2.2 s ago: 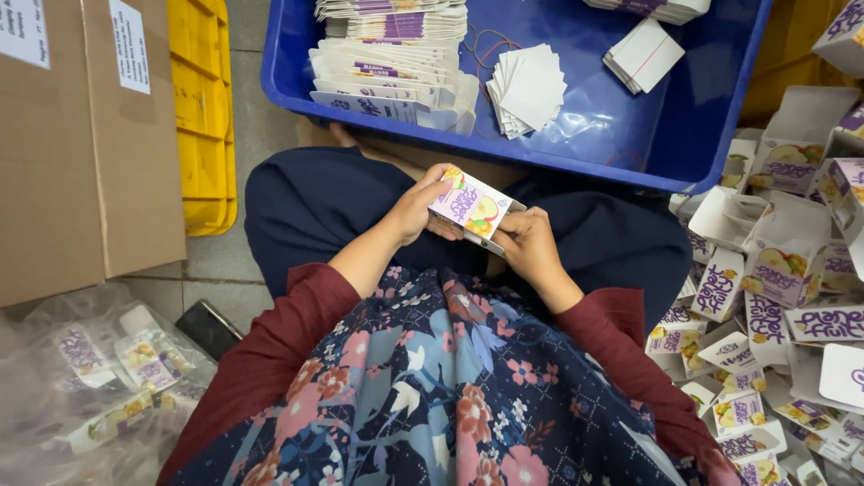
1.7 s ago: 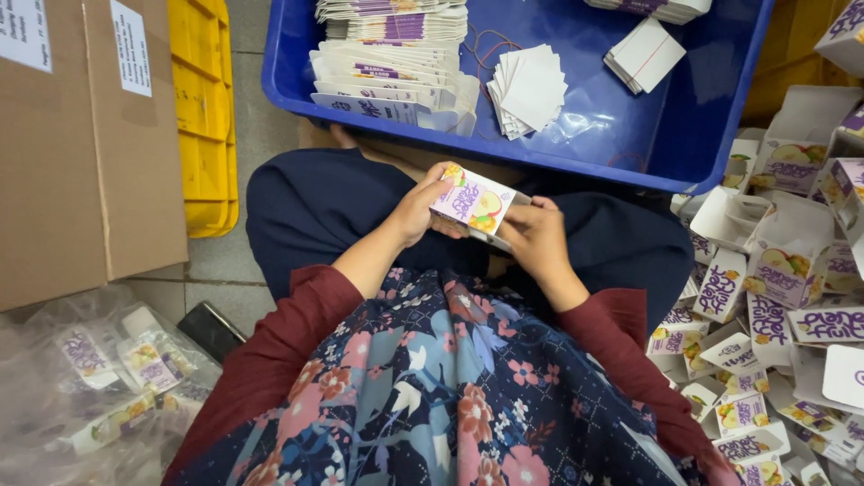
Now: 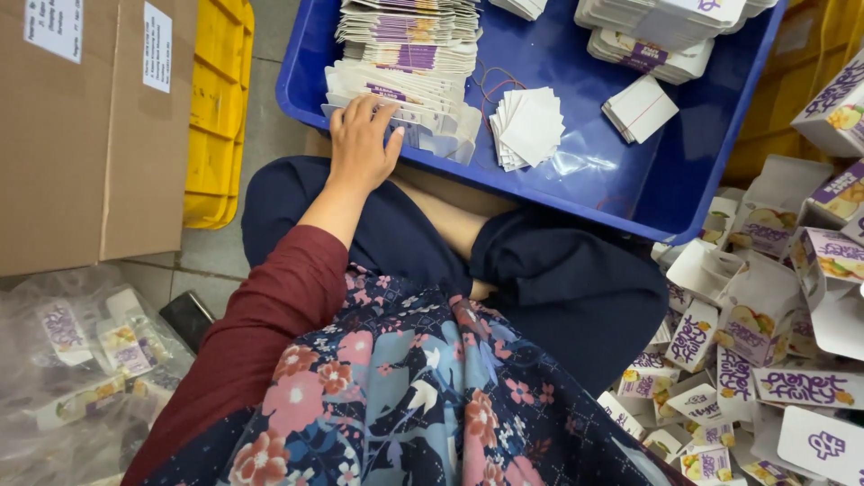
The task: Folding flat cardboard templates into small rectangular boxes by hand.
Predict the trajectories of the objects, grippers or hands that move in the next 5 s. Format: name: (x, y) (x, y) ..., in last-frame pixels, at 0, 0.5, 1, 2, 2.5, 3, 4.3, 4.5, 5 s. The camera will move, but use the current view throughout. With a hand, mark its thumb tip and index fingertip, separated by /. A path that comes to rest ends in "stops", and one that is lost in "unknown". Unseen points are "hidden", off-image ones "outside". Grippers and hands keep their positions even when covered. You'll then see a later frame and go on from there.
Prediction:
white and purple fruit-print carton: hidden hidden (397, 128) (477, 202) (481, 209) (478, 214) (474, 261) stops
left hand: (401, 131)/(396, 106) (399, 135)/(394, 109) (391, 130)/(392, 126) (451, 206)/(444, 195) (475, 232)/(460, 185) (470, 230)/(459, 167) (472, 271)/(481, 223) (472, 267)/(478, 213) (474, 269)/(478, 203)

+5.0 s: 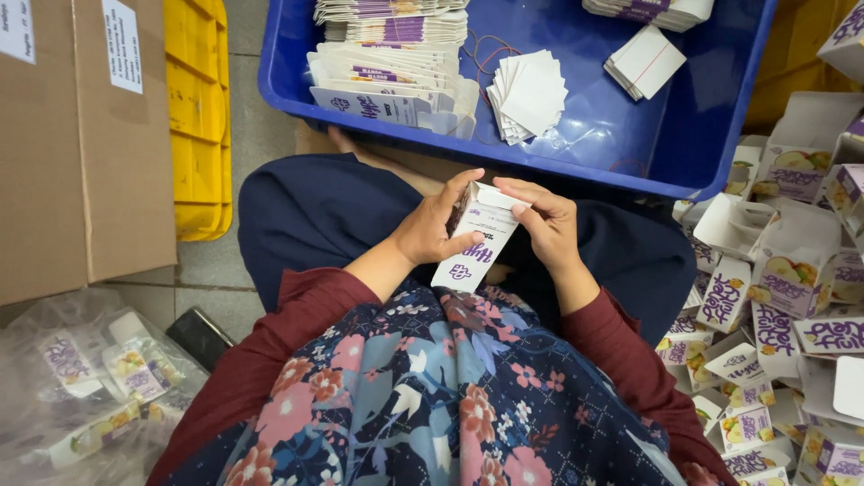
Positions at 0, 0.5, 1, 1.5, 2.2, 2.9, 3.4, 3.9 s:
white and purple fruit-print carton: (481, 235) (479, 236) (480, 232) (483, 230) (466, 221) (464, 197) stops
white cardboard insert: (533, 93) (533, 93) (533, 93) (533, 93) (533, 93) (533, 93) (532, 89) (548, 75)
left hand: (482, 240)/(479, 172) (482, 239)/(486, 175) (481, 235)/(483, 186) (485, 234)/(485, 192) (446, 173)/(470, 153) (462, 216)/(468, 196) (448, 220)/(476, 194) (448, 220)/(476, 193)
right hand: (511, 209)/(503, 191) (510, 209)/(501, 192) (506, 214)/(500, 193) (500, 213)/(504, 194) (485, 218)/(488, 186) (539, 139)/(544, 114) (529, 142)/(553, 61) (541, 102)/(567, 59)

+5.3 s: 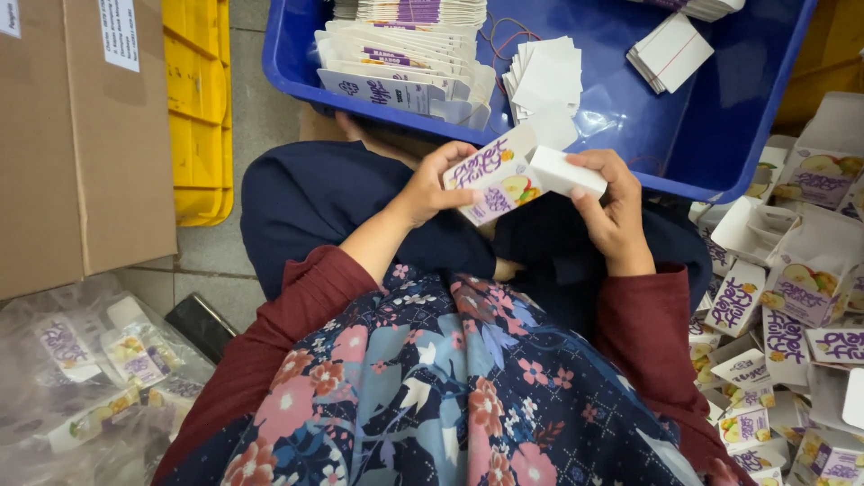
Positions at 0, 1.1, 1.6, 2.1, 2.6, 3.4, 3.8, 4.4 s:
white and purple fruit-print carton: (502, 173) (501, 172) (494, 180) (487, 185) (484, 184) (486, 185) (484, 188) (480, 191)
white cardboard insert: (566, 174) (541, 191) hidden hidden hidden hidden hidden hidden
left hand: (480, 200)/(478, 154) (478, 172)/(470, 114) (478, 171)/(473, 120) (471, 162)/(472, 115) (461, 154)/(468, 116) (464, 156)/(474, 125) (464, 156)/(474, 129) (459, 158)/(471, 133)
right hand: (569, 189)/(568, 161) (535, 206)/(536, 182) (523, 213)/(527, 188) (518, 219)/(508, 201) (514, 192)/(503, 197) (524, 194)/(514, 185) (505, 202)/(496, 200) (504, 217)/(499, 223)

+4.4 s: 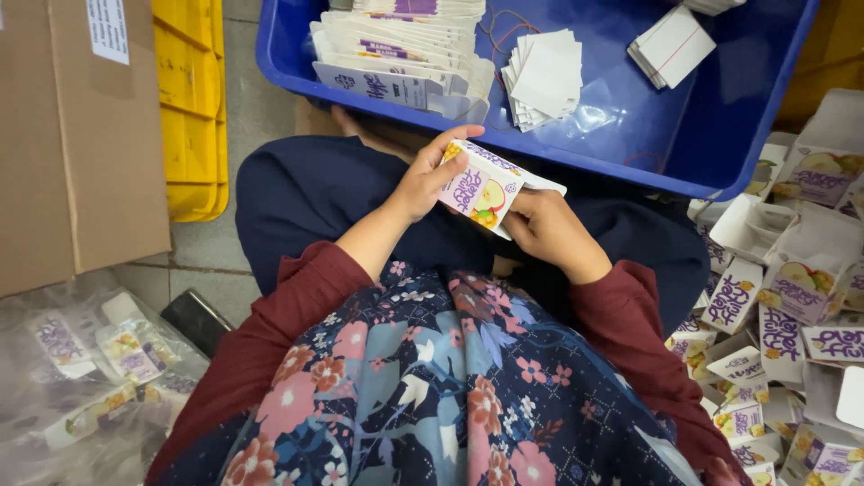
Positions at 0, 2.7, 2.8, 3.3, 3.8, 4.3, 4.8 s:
white and purple fruit-print carton: hidden (408, 68) (405, 45) (498, 121) (500, 138) (501, 140) (487, 160)
left hand: (462, 152)/(475, 128) (383, 52)/(381, 46) (374, 48)/(370, 40) (466, 153)/(458, 122) (468, 174)/(464, 106) (479, 164)/(454, 91) (473, 172)/(470, 110)

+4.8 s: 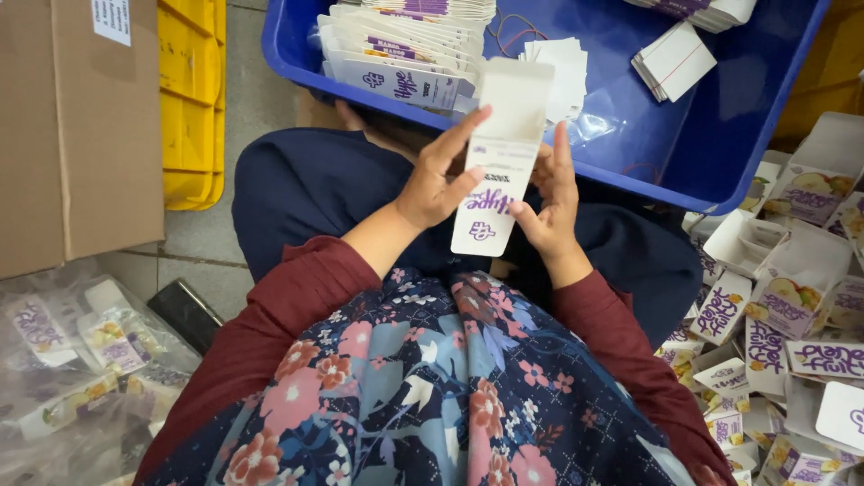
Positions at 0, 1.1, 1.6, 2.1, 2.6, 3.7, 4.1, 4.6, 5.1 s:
white and purple fruit-print carton: (499, 162) (494, 206) (489, 211) (490, 212) (490, 212) (492, 203) (529, 165) (467, 142) (483, 142)
left hand: (485, 174)/(486, 111) (495, 196)/(501, 159) (497, 196)/(502, 153) (497, 202)/(501, 139) (498, 196)/(512, 143) (485, 158)/(495, 135) (476, 179)/(488, 136) (465, 190)/(481, 119) (471, 211)/(495, 142)
right hand: (507, 201)/(564, 123) (545, 168)/(570, 139) (536, 181)/(531, 153) (535, 181)/(533, 160) (520, 189)/(520, 163) (541, 180)/(549, 128) (513, 213)/(534, 150) (576, 93)/(595, 61) (557, 134)/(572, 59)

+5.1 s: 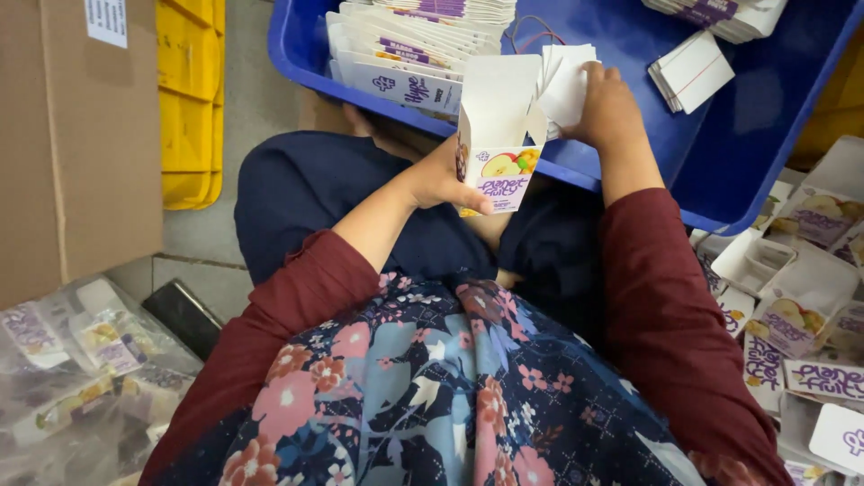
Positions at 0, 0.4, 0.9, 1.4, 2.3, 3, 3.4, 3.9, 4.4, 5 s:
white and purple fruit-print carton: (498, 146) (498, 134) (509, 157) (508, 176) (511, 160) (498, 170) (501, 170) (510, 167) (505, 172) (503, 174)
white cardboard insert: (568, 86) (599, 74) (638, 157) (577, 193) (543, 196) hidden hidden hidden hidden hidden
left hand: (482, 214)/(510, 146) (485, 195)/(502, 132) (492, 190)/(509, 142) (492, 209)/(515, 150) (506, 176)/(505, 122) (495, 158)/(487, 144) (492, 149)/(486, 151) (497, 149)/(494, 155) (494, 157)/(490, 163) (493, 157)/(489, 163)
right hand: (568, 140)/(587, 66) (580, 111)/(612, 68) (620, 180)/(662, 124) (568, 200)/(581, 179) (534, 210)/(544, 188) (518, 211)/(522, 197) (538, 188)/(533, 187) (552, 182)/(545, 182) (545, 184)/(540, 186) (536, 186)/(529, 192)

